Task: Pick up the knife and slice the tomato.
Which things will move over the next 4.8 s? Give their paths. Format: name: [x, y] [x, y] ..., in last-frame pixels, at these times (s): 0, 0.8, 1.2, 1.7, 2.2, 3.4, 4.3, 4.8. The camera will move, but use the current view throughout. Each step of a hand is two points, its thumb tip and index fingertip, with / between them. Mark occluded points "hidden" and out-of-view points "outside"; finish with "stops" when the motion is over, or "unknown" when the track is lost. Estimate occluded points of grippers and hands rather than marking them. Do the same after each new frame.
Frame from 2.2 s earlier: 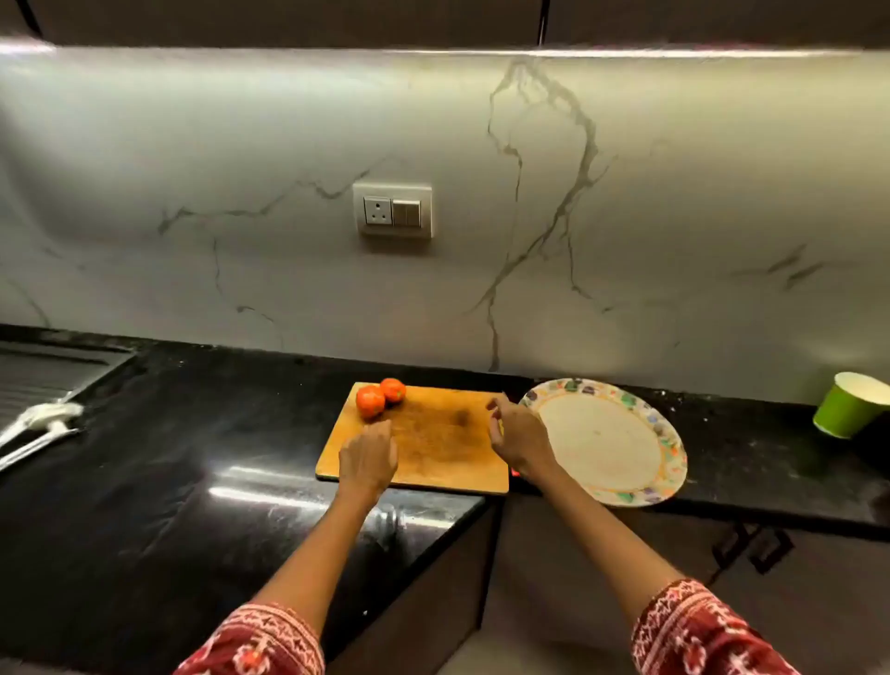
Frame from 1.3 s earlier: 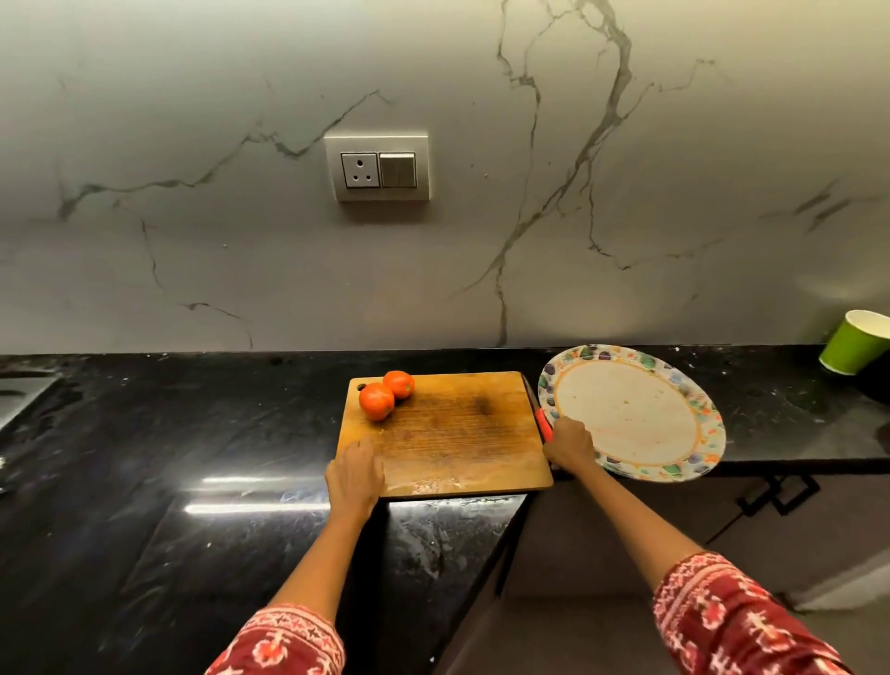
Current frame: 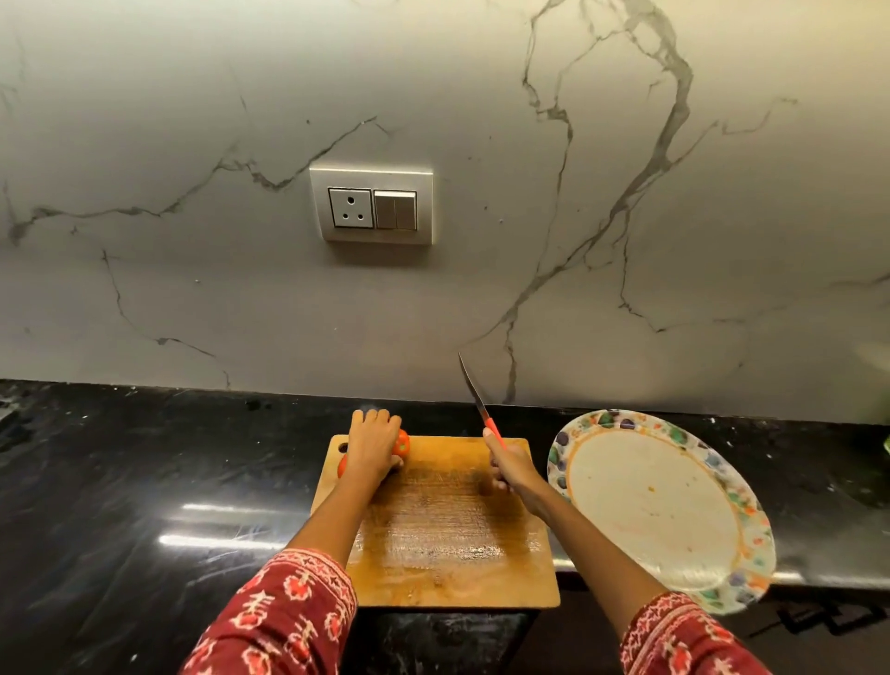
red-handled knife: [483, 409] [468, 501] [477, 509] [448, 517] [445, 523] [450, 518] [482, 512] [476, 513]
small red tomato: [398, 444] [433, 512] [428, 509] [425, 513] [426, 508] [429, 512] [434, 515] [435, 518]
left hand: [406, 453]/[397, 416] [442, 528]/[439, 486] [441, 522]/[432, 481] [434, 533]/[428, 486] [435, 526]/[427, 480] [438, 534]/[434, 488] [442, 538]/[436, 489] [445, 538]/[439, 490]
right hand: [487, 431]/[492, 461] [480, 528]/[468, 549] [485, 536]/[478, 567] [455, 543]/[451, 558] [458, 565]/[454, 556] [468, 566]/[461, 553] [511, 563]/[512, 503] [492, 551]/[504, 498]

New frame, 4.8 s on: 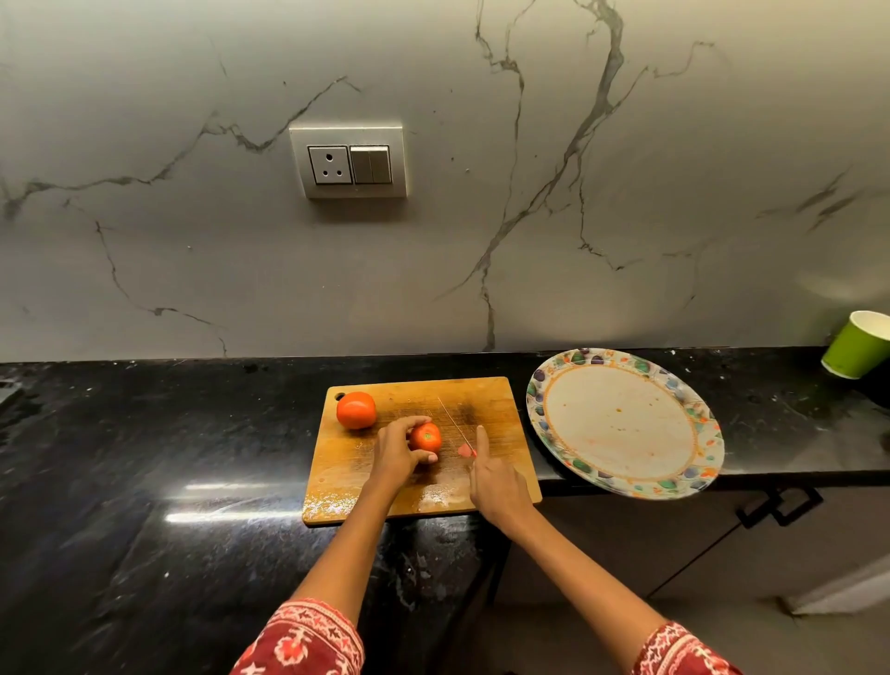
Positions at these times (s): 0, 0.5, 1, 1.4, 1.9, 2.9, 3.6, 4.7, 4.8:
red-handled knife: [462, 433] [456, 426] [447, 423] [438, 431] [437, 436] [443, 432] [446, 442] [446, 452] [450, 462]
right hand: [478, 462]/[486, 418] [464, 447]/[461, 463] [454, 448]/[454, 453] [449, 465]/[454, 453] [450, 472]/[458, 450] [450, 461]/[452, 451] [463, 469]/[471, 438] [463, 480]/[464, 466] [470, 490]/[465, 481]

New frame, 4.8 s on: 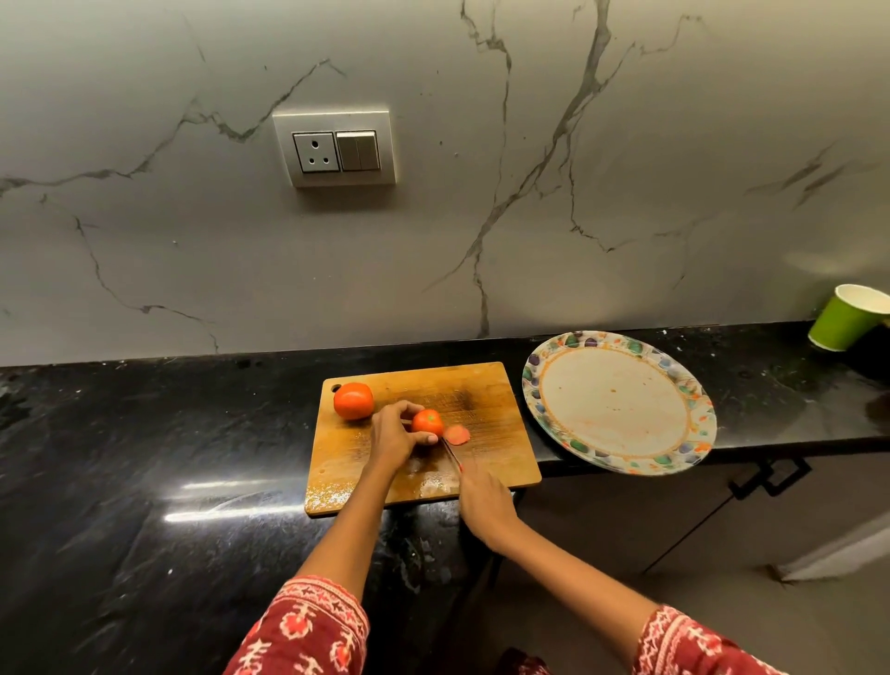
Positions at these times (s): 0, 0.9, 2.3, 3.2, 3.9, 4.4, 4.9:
red-handled knife: [449, 450] [445, 429] [440, 425] [439, 429] [447, 446] [448, 418] [443, 425]
right hand: [470, 476]/[465, 468] [455, 451]/[456, 435] [457, 449]/[456, 435] [455, 449]/[452, 437] [462, 464]/[460, 458] [461, 442]/[462, 429] [456, 450]/[461, 440]

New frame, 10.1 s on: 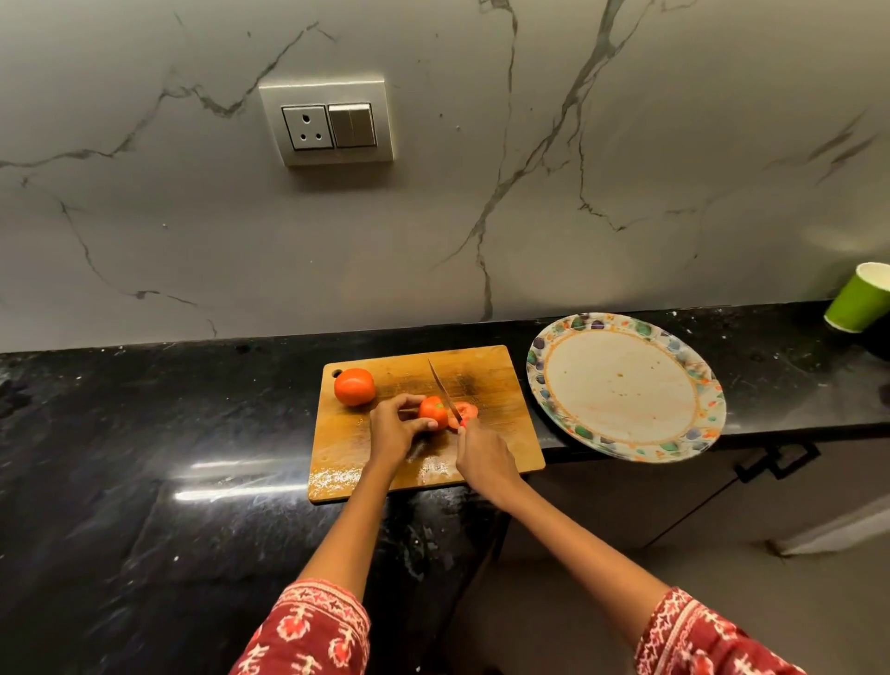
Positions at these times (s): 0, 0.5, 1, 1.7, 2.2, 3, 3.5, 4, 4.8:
red-handled knife: [451, 404] [446, 415] [448, 416] [450, 416] [452, 418] [448, 411] [448, 416] [443, 414] [447, 434]
right hand: [460, 427]/[463, 424] [458, 437]/[462, 434] [459, 439]/[461, 434] [459, 440]/[463, 437] [459, 439]/[465, 439] [456, 432]/[459, 430] [456, 439]/[459, 442] [450, 436]/[453, 437] [459, 452]/[460, 453]

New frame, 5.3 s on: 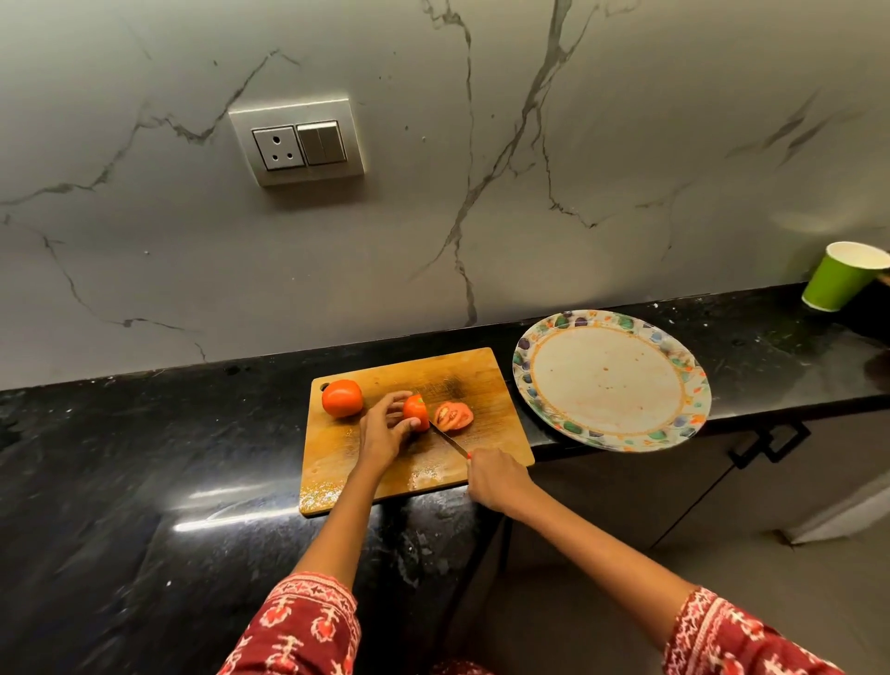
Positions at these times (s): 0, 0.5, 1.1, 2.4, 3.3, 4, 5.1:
red-handled knife: [451, 441] [436, 412] [433, 408] [436, 420] [428, 410] [436, 436] [433, 411]
right hand: [472, 461]/[473, 463] [451, 431]/[457, 436] [444, 427]/[451, 432] [443, 443]/[448, 448] [439, 437]/[444, 433] [453, 453]/[452, 449] [444, 429]/[450, 435]

